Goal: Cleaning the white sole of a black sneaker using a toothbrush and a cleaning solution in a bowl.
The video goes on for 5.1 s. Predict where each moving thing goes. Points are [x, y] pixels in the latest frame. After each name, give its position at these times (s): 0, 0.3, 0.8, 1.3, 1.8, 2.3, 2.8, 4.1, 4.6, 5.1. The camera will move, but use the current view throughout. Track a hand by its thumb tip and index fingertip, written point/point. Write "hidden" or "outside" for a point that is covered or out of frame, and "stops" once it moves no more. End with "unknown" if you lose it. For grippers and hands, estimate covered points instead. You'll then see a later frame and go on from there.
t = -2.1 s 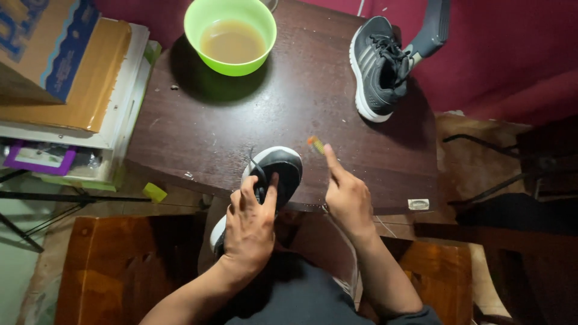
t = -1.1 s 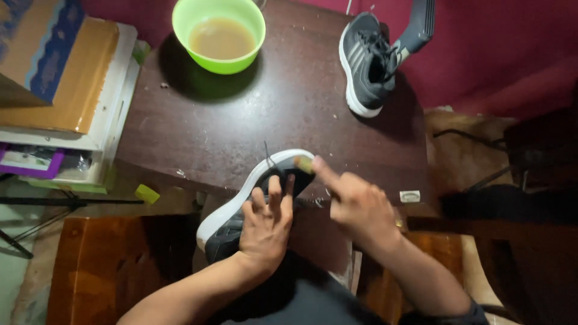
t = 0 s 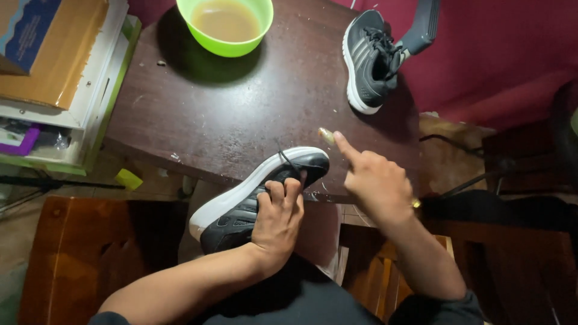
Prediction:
black sneaker with white sole: [254, 200] [254, 200] [255, 198] [257, 200] [264, 195] [269, 196] [265, 194] [266, 187] [276, 156] [284, 144]
yellow toothbrush with orange tip: [366, 168] [350, 176] [351, 185] [358, 172] [357, 175] [359, 176] [364, 164] [364, 169] [335, 171] [326, 181]
left hand: [286, 198]/[291, 183] [287, 199]/[291, 185] [287, 198]/[294, 182] [287, 199]/[304, 172] [295, 193]/[308, 169] [297, 193]/[312, 170] [298, 196]/[305, 176] [307, 194]/[320, 172] [303, 237]/[312, 182] [280, 163]/[270, 140]
right hand: [357, 171]/[336, 134] [342, 186]/[313, 148] [346, 193]/[320, 155] [359, 183]/[342, 145] [355, 183]/[345, 150] [355, 179]/[350, 148] [365, 175]/[350, 135] [343, 165]/[338, 135] [329, 170]/[311, 143] [324, 189]/[315, 161]

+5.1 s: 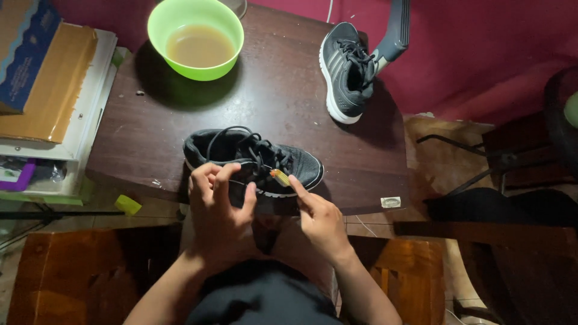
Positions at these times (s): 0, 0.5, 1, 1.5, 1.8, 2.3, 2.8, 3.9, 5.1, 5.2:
black sneaker with white sole: [254, 164] [259, 160] [246, 178] [220, 182] [222, 182] [219, 183] stops
yellow toothbrush with orange tip: [304, 197] [340, 190] [336, 189] [281, 197] [269, 230] [294, 152] [358, 142] [437, 184] [438, 179] [441, 180]
left hand: [253, 184]/[238, 163] [294, 156]/[269, 119] [253, 172]/[230, 117] [208, 171]/[207, 123] [203, 167]/[211, 122] [209, 170]/[218, 123] [205, 166]/[218, 123] [206, 166]/[221, 122] [202, 171]/[218, 132] [201, 171]/[218, 133]
right hand: [303, 205]/[292, 177] [331, 198]/[337, 173] [331, 198]/[334, 170] [287, 206]/[254, 192] [264, 241]/[235, 236] [294, 167]/[268, 138] [347, 147]/[354, 113] [435, 189]/[438, 177] [439, 186]/[431, 182] [441, 187]/[434, 182]

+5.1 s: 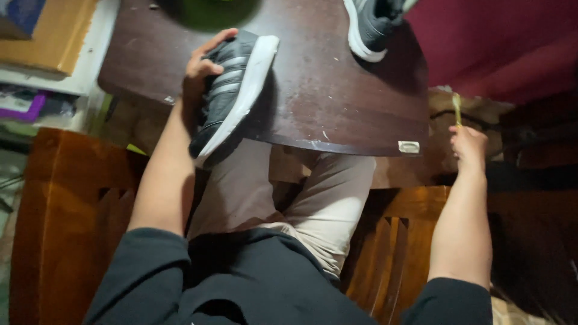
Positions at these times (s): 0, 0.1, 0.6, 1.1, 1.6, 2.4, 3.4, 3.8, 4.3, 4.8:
black sneaker with white sole: [231, 96] [230, 93] [230, 93] [234, 93] [238, 91] [253, 90] stops
yellow toothbrush with orange tip: [459, 124] [462, 124] [461, 121] [464, 117] [442, 119] [438, 112] [438, 110] [436, 111] [431, 112] [429, 111]
left hand: [217, 72]/[236, 34] [216, 71]/[235, 33] [213, 67]/[233, 33] [214, 63]/[231, 27] [216, 53]/[230, 20] [220, 54]/[253, 4] outside [221, 31]/[220, 22] [203, 53]/[206, 42] [228, 26]/outside
right hand: [459, 130]/[450, 128] [461, 130]/[453, 126] [460, 130]/[450, 126] [453, 120]/[446, 123] [433, 121]/[434, 130] [430, 120]/[430, 111] [430, 119]/[432, 108] [428, 119]/[430, 109] [424, 120]/[424, 109] [423, 119]/[422, 108]

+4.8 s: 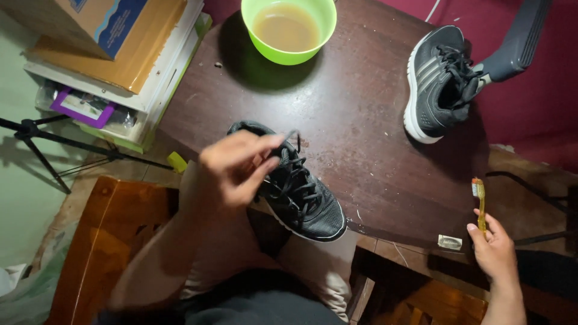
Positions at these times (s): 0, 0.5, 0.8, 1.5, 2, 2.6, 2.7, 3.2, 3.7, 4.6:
black sneaker with white sole: [289, 184] [292, 187] [288, 181] [280, 165] [270, 164] stops
yellow toothbrush with orange tip: [481, 218] [482, 219] [484, 220] [497, 214] [321, 158] [350, 173] [338, 174] [322, 163] [307, 171] [339, 157]
left hand: [276, 162]/[283, 139] [247, 166]/[278, 152] [235, 172]/[241, 176] [258, 176]/[254, 144] [255, 180]/[238, 130] [242, 173]/[234, 136] [259, 188]/[244, 135] [269, 173]/[271, 167] [268, 171]/[264, 170] [242, 171]/[242, 172]
right hand: [472, 226]/[474, 211] [472, 227]/[474, 211] [474, 228]/[477, 213] [476, 215]/[475, 220] [307, 173]/[319, 176] [325, 183]/[330, 176] [301, 186]/[318, 165] [287, 183]/[312, 179] [281, 181]/[303, 177] [318, 167]/[326, 175]

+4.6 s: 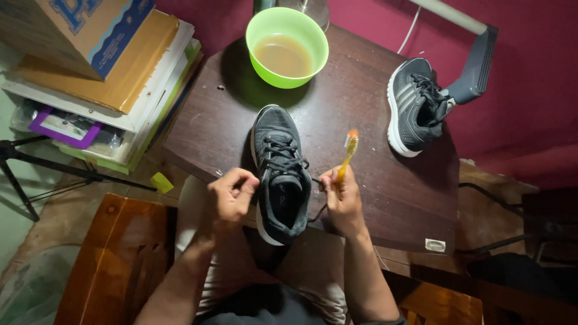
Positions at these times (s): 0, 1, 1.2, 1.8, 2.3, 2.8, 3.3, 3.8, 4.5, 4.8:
yellow toothbrush with orange tip: [343, 167] [325, 158] [331, 157] [340, 167] [414, 201] [323, 191] [294, 202] [337, 205] [318, 187] [298, 177]
left hand: [257, 182]/[256, 183] [273, 189]/[258, 134] [266, 183]/[247, 131] [284, 194]/[261, 141] [254, 211]/[268, 181] [287, 205]/[286, 204] [289, 250]/[280, 235] [279, 199]/[280, 194] [280, 197]/[281, 191] [280, 193]/[275, 200]
right hand: [324, 177]/[332, 183] [294, 189]/[319, 172] [300, 187]/[320, 173] [308, 193]/[329, 183] [379, 219]/[392, 223] [298, 196]/[305, 198] [289, 213]/[305, 220] [314, 212]/[323, 223] [299, 198]/[306, 198] [284, 175]/[297, 176]

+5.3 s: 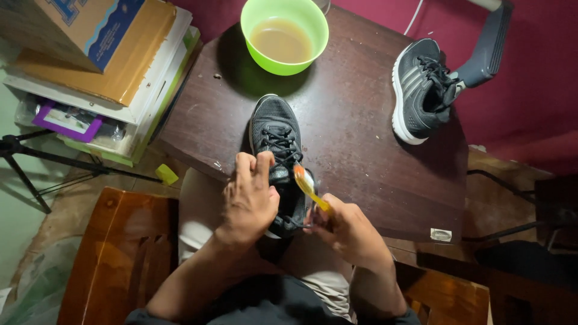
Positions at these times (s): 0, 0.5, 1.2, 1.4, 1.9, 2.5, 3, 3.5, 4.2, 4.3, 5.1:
yellow toothbrush with orange tip: [320, 201] [312, 177] [312, 179] [307, 179] [299, 146] [335, 160] [307, 171] [299, 166] [312, 151] [310, 155] [304, 156]
left hand: [268, 192]/[270, 165] [271, 180]/[269, 156] [274, 179]/[274, 164] [278, 175]/[276, 172] [281, 174]/[281, 167] [284, 172]/[280, 164] [282, 171]/[279, 165] [278, 167]/[279, 162] [286, 167]/[282, 166] [287, 168]/[284, 165] [275, 189]/[262, 179]
right hand: [305, 231]/[312, 222] [295, 202]/[309, 203] [296, 201]/[309, 202] [286, 192]/[307, 200] [303, 180]/[304, 162] [308, 175]/[315, 172] [295, 186]/[307, 188] [288, 204]/[302, 184] [298, 178]/[311, 170] [292, 187]/[310, 176] [295, 173]/[305, 174]

